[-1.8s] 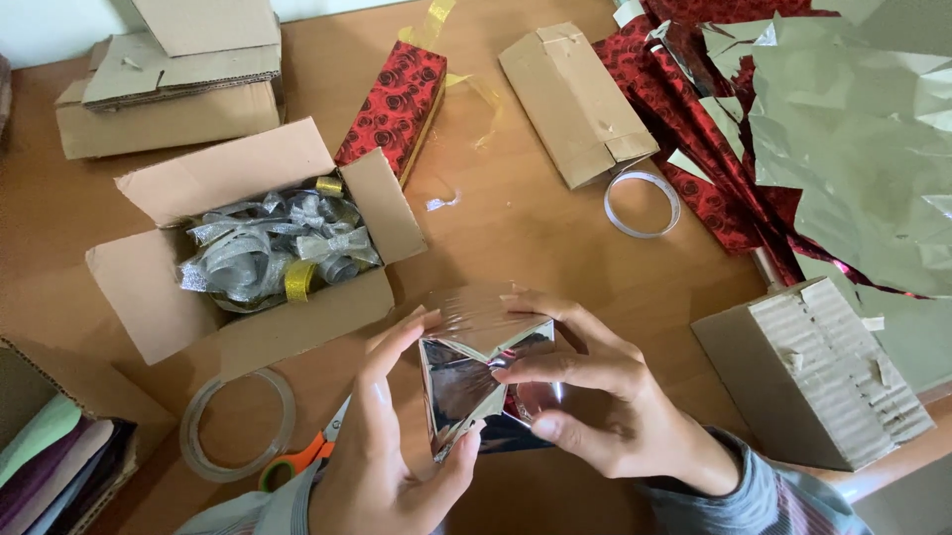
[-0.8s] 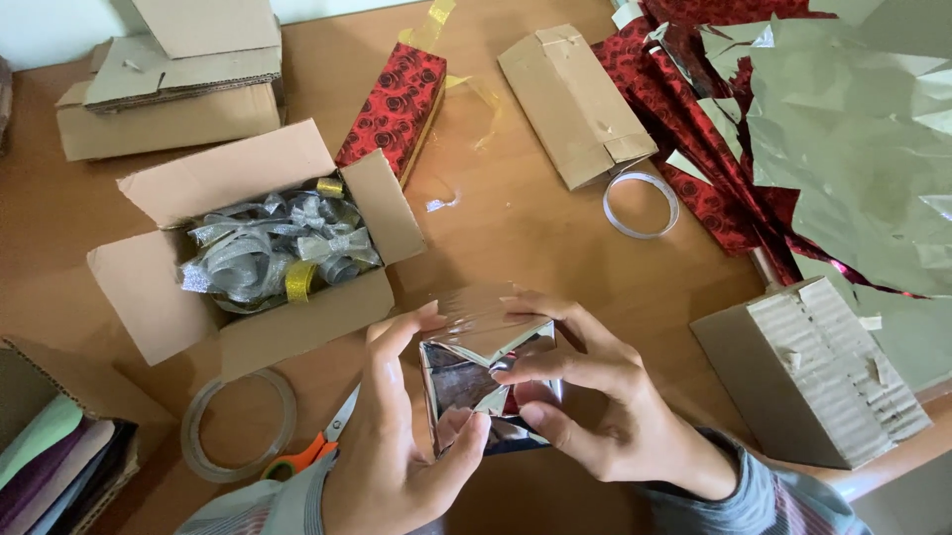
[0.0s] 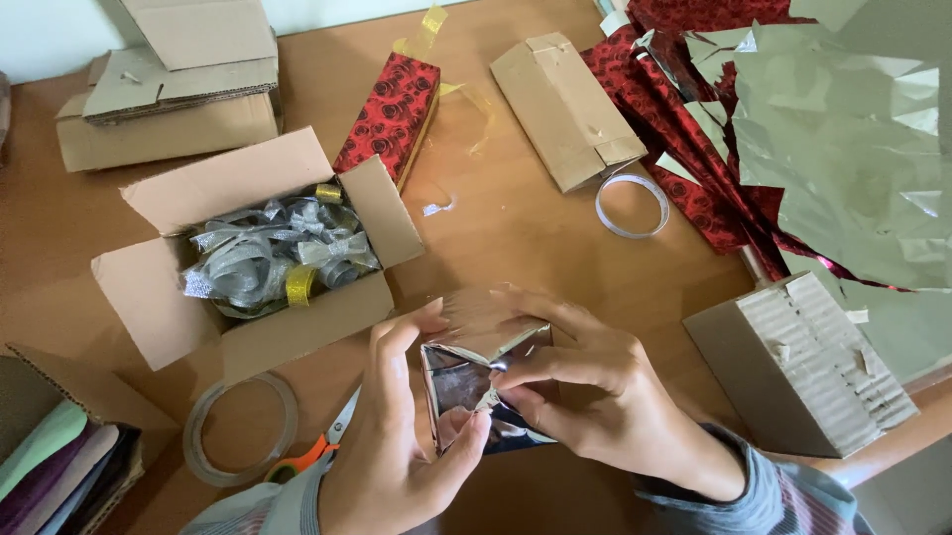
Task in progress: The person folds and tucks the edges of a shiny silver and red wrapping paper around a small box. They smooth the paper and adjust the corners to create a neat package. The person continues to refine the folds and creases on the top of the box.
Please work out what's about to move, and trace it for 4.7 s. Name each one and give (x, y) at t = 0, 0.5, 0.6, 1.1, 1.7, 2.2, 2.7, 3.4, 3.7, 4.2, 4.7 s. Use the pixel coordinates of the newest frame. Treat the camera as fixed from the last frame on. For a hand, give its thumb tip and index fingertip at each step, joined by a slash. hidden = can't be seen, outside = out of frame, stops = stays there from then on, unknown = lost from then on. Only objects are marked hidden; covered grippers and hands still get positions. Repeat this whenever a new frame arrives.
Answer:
left hand: (482, 411)/(444, 316) (478, 405)/(435, 313) (477, 403)/(434, 305) (478, 406)/(434, 302) (481, 403)/(438, 302) (480, 400)/(436, 303) (480, 404)/(440, 306) (484, 405)/(442, 308) (485, 403)/(443, 302) (481, 396)/(442, 302) (477, 392)/(441, 298)
right hand: (508, 390)/(498, 387) (515, 386)/(504, 376) (502, 418)/(501, 376) (499, 389)/(506, 376) (502, 390)/(488, 368) (505, 397)/(490, 380) (507, 388)/(495, 388) (527, 406)/(531, 349) (519, 397)/(537, 295) (517, 390)/(530, 287) (525, 388)/(534, 282)

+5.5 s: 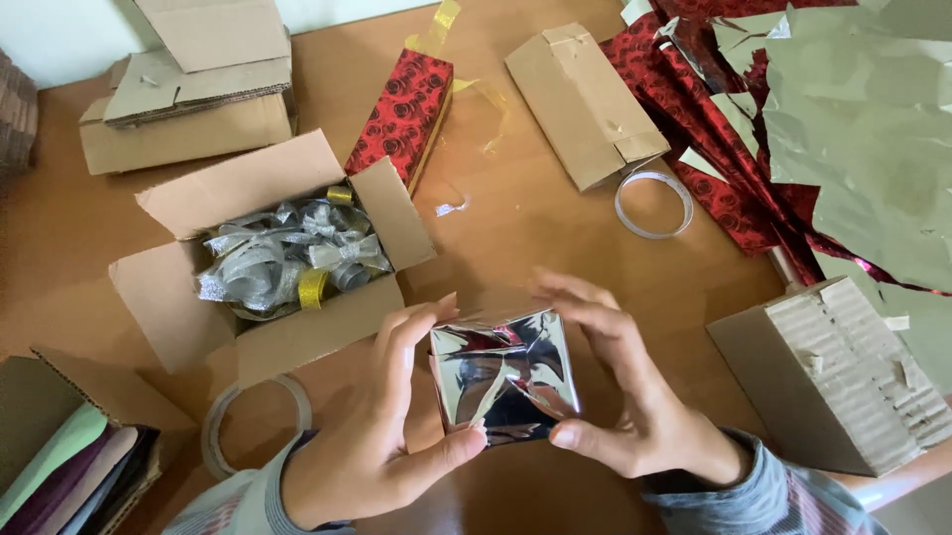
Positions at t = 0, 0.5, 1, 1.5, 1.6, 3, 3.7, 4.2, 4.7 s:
small box wrapped in shiny silver paper: (503, 373) (504, 377) (507, 387) (511, 391) (512, 393) (512, 396) stops
left hand: (480, 429)/(450, 304) (474, 501)/(449, 318) (455, 398)/(459, 373) (465, 401)/(476, 373) (474, 409)/(479, 377) (476, 409)/(481, 365) (489, 421)/(493, 372) (499, 427)/(490, 378) (513, 436)/(492, 374)
right hand: (557, 433)/(555, 311) (574, 452)/(529, 371) (571, 384)/(546, 357) (567, 392)/(547, 357) (562, 392)/(546, 359) (531, 438)/(513, 343) (534, 447)/(510, 349) (547, 455)/(524, 361) (544, 446)/(521, 364)

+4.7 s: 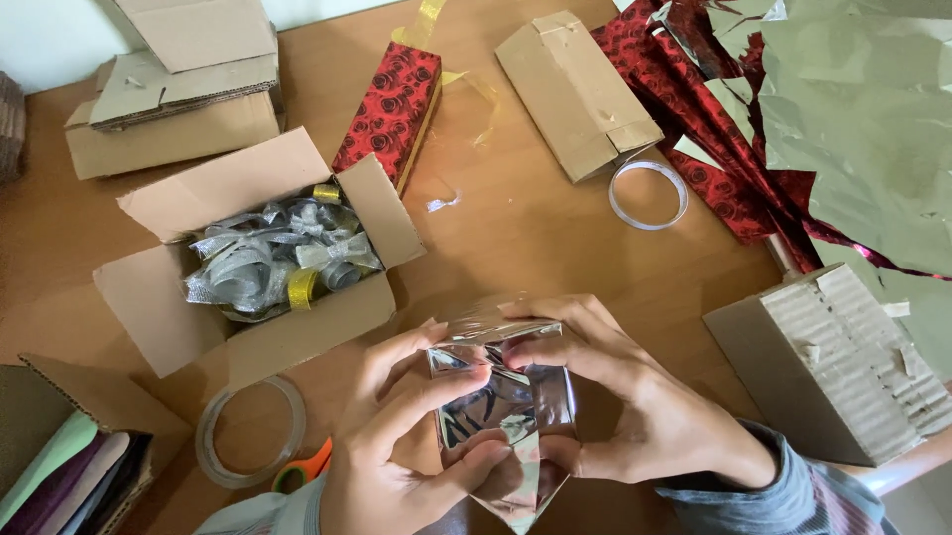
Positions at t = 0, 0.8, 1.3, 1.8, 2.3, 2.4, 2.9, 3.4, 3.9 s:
left hand: (500, 437)/(476, 375) (500, 441)/(481, 372) (470, 428)/(465, 368) (453, 440)/(455, 385) (484, 490)/(497, 468) (487, 491)/(503, 468) (503, 476)/(504, 464) (500, 462)/(499, 447) (489, 444)/(430, 349)
right hand: (531, 447)/(504, 365) (531, 420)/(504, 387) stops

